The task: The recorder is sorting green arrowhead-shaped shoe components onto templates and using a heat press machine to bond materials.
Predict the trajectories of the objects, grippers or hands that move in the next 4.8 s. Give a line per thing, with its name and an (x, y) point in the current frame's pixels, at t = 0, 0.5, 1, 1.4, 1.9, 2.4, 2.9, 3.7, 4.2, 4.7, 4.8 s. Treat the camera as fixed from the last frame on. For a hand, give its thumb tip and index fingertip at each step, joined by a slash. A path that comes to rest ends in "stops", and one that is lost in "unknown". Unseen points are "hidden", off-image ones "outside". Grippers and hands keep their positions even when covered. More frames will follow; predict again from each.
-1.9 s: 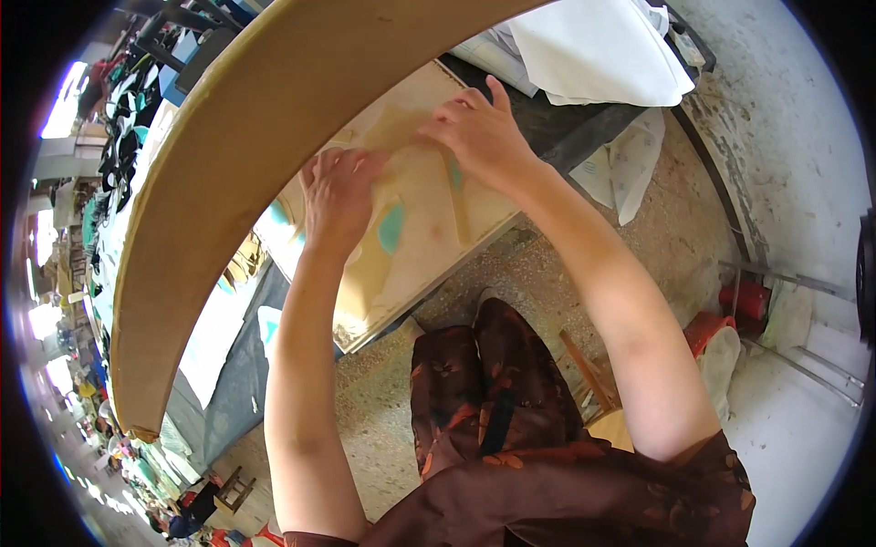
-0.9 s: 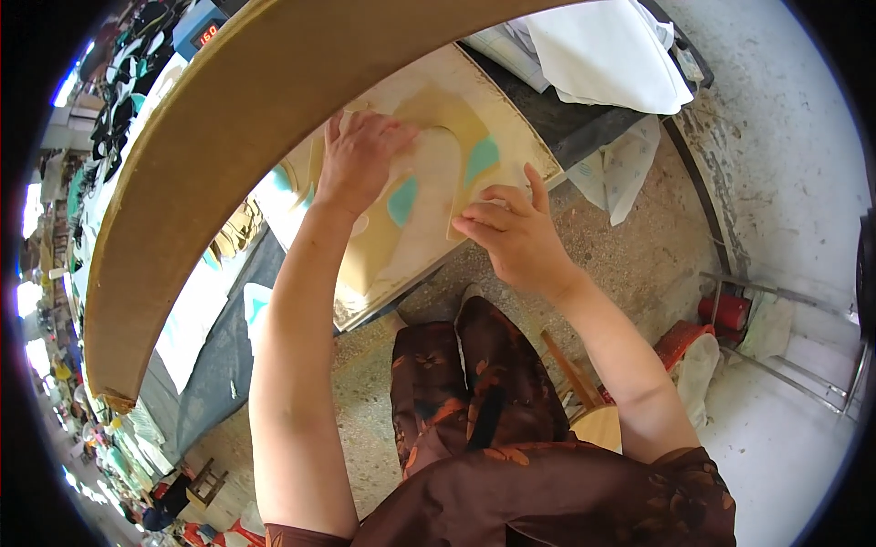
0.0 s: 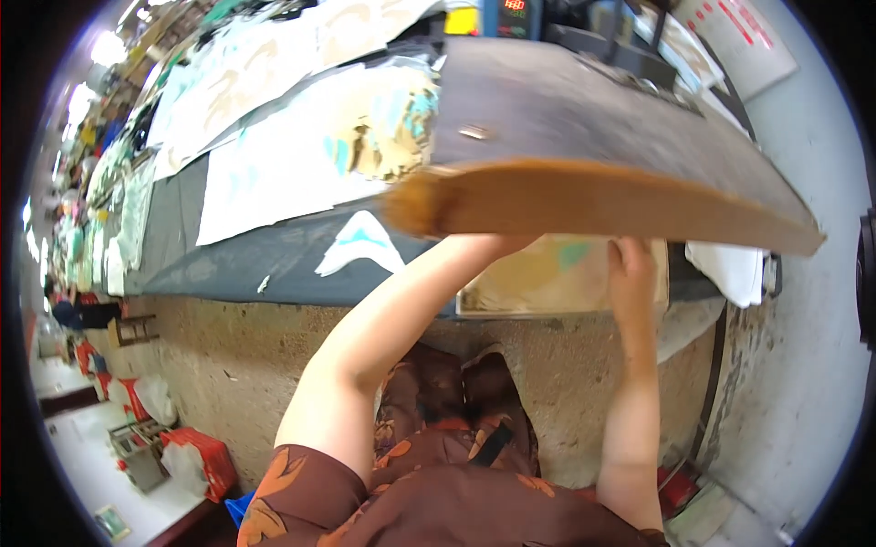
tan shoe upper piece with green patches: hidden (339, 108) (344, 103) (335, 98) (269, 111) (378, 242) (593, 267) hidden hidden hidden hidden
left hand: (536, 193)/(534, 180) (324, 155)/(323, 153) (333, 131)/(335, 136) (321, 91)/(332, 93) (241, 143)/(289, 117) (291, 246)/(350, 201) (520, 231)/(531, 223) (568, 139)/(558, 133) (580, 140)/(570, 132) (552, 153)/(545, 139) (547, 159)/(541, 143)
right hand: (608, 251)/(605, 229) (358, 164)/(359, 157) (352, 156)/(362, 150) (353, 159)/(361, 151) (385, 136)/(353, 143) (431, 299)/(411, 259) (605, 287)/(594, 275) (659, 139)/(653, 123) (636, 132)/(634, 118) (633, 138)/(633, 123) (633, 138)/(633, 124)

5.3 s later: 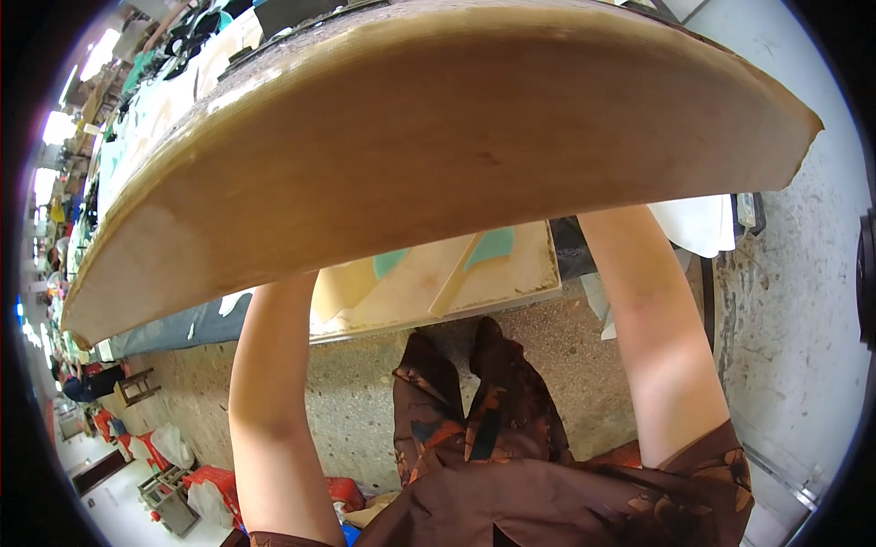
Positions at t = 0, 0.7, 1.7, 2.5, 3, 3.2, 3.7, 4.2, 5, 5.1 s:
left hand: (343, 180)/(342, 161) (361, 174)/(366, 156) (375, 155)/(396, 139) (320, 255)/(330, 231) (296, 379)/(289, 359) (282, 398)/(275, 382) (295, 417)/(289, 404) (304, 421)/(300, 409) (436, 405)/(437, 390) (498, 388)/(501, 370)
right hand: (481, 84)/(484, 67) (485, 92)/(489, 74) (499, 113)/(505, 93) (532, 130)/(521, 119) (399, 136)/(397, 122) (391, 124)/(378, 109) (309, 180)/(302, 183) (313, 186)/(310, 191) (598, 210)/(631, 178) (577, 190)/(606, 158)

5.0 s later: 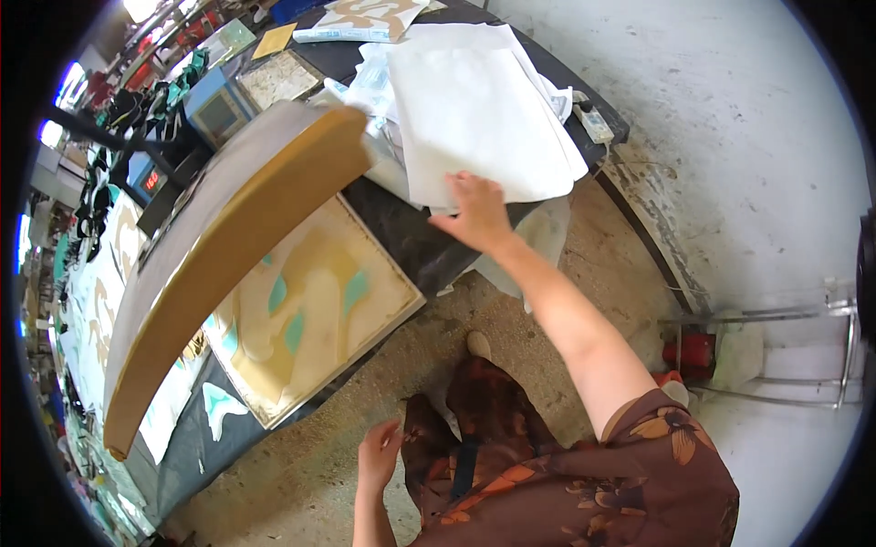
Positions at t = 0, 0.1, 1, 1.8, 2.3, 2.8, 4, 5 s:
white release paper sheet with blue print: (479, 120) (479, 120) (634, 269) (563, 466) (415, 465) (346, 389) (352, 346) (343, 368)
left hand: (399, 434)/(396, 423) (432, 397)/(429, 382) (585, 385)/(639, 357) (411, 539)/(405, 536) (302, 540)/(298, 533) (222, 478)/(225, 478) (166, 378)/(165, 371) (173, 357)/(177, 355)
right hand: (438, 218)/(452, 177) (417, 212)/(427, 173) (743, 400)/(733, 401) (727, 434)/(719, 427) (557, 353)/(555, 346) (498, 251)/(491, 240) (377, 120)/(382, 120) (387, 165)/(392, 166)

